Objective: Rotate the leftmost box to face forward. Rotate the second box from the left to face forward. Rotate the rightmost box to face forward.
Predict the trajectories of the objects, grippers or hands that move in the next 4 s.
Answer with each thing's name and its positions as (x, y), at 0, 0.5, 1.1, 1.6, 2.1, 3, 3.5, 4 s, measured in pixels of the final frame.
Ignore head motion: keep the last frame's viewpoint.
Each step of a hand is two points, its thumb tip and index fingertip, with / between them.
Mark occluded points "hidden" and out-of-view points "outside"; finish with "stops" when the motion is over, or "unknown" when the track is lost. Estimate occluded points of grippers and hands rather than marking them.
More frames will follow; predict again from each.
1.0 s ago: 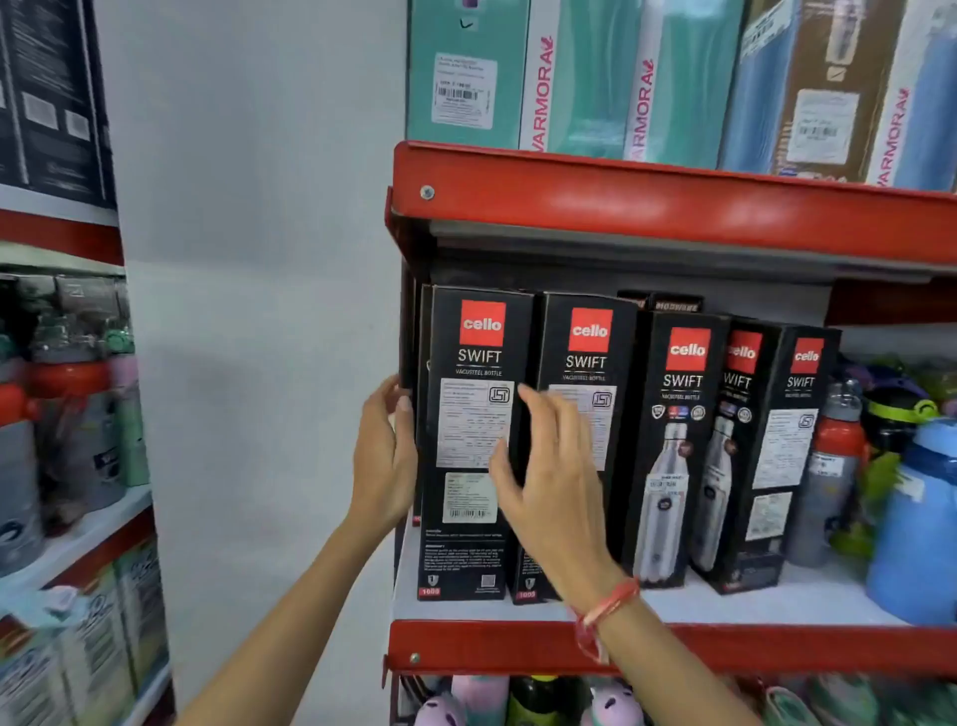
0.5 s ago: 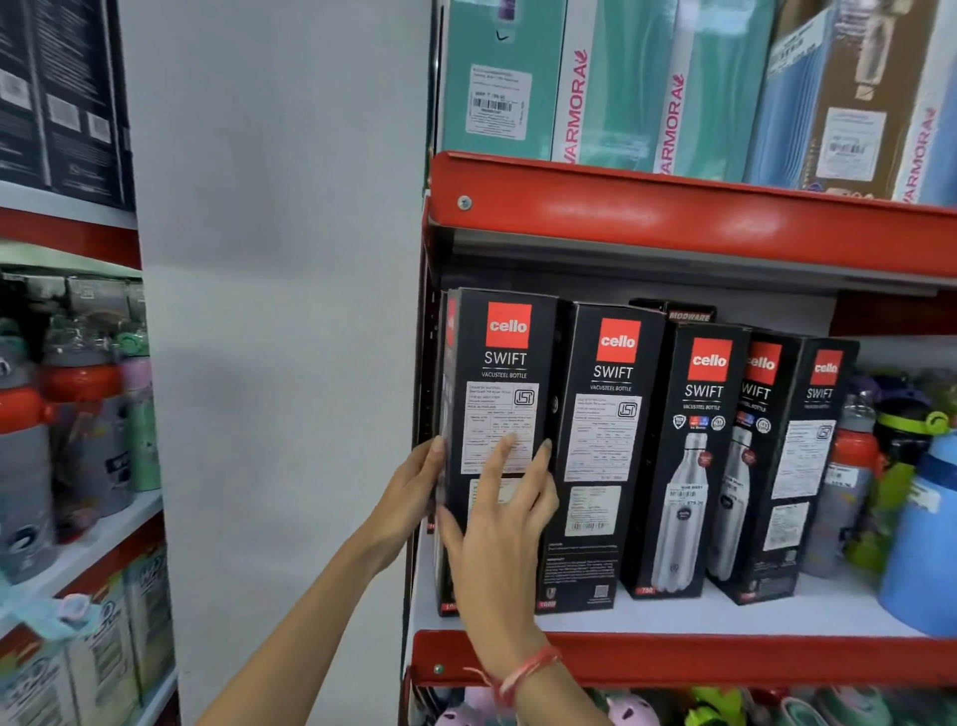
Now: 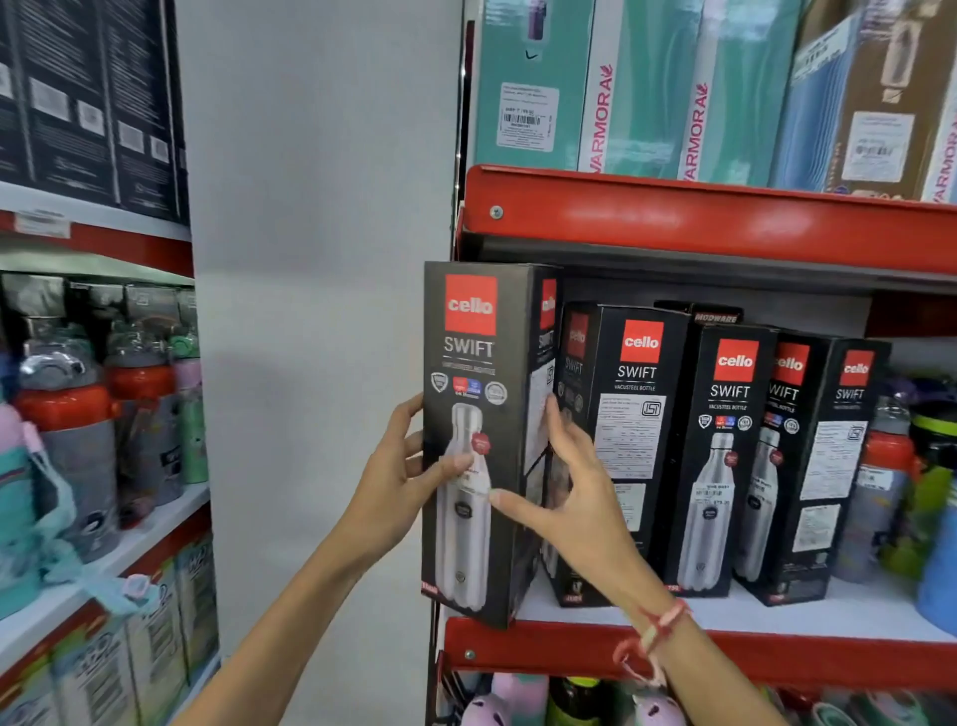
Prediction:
black Cello Swift bottle box: (486, 442) (501, 445) (518, 445) stops
black Cello Swift bottle box: (618, 452) (618, 452) (618, 452) (617, 454) (656, 448) (609, 451) (626, 453) (628, 451)
left hand: (469, 458)/(443, 399) (491, 463)/(454, 395) (497, 464)/(467, 404) (530, 451)/(507, 411) (668, 477)/(629, 417) (625, 476)/(580, 419) (640, 476)/(577, 412) (780, 473)/(771, 443)
right hand: (484, 496)/(546, 395) (518, 468)/(555, 381) (534, 465)/(572, 395) (576, 462)/(681, 414) (689, 475)/(747, 381) (641, 444)/(673, 376) (665, 451)/(683, 393) (772, 465)/(860, 436)

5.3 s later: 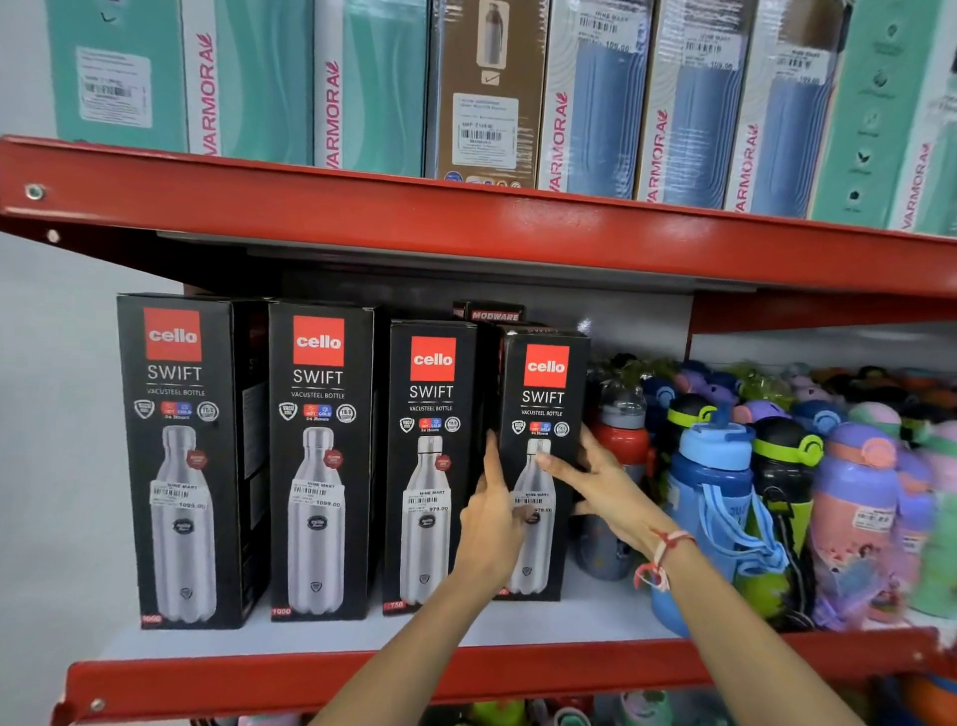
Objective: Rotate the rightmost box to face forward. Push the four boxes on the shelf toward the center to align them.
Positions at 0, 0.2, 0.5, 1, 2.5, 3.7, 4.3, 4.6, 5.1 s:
black Cello Swift bottle box: (320, 460) (320, 460) (320, 460) (320, 460) (310, 459) (293, 477) stops
smaller black Cello Swift bottle box: (429, 464) (429, 464) (429, 464) (429, 464) (429, 464) (429, 464) (428, 480) stops
left hand: (519, 510)/(488, 428) (513, 504)/(486, 434) (405, 472)/(414, 445) (60, 526)/(101, 478) (238, 532)/(258, 496) (392, 574)/(378, 521) (353, 590)/(371, 547) (366, 599)/(378, 553) (520, 514)/(493, 496)
right hand: (534, 458)/(552, 409) (536, 461)/(556, 418) (458, 430)/(467, 383) (165, 531)/(233, 479) (327, 543)/(362, 502) (444, 539)/(465, 505) (460, 574)/(467, 525) (468, 589)/(465, 537) (588, 503)/(581, 487)

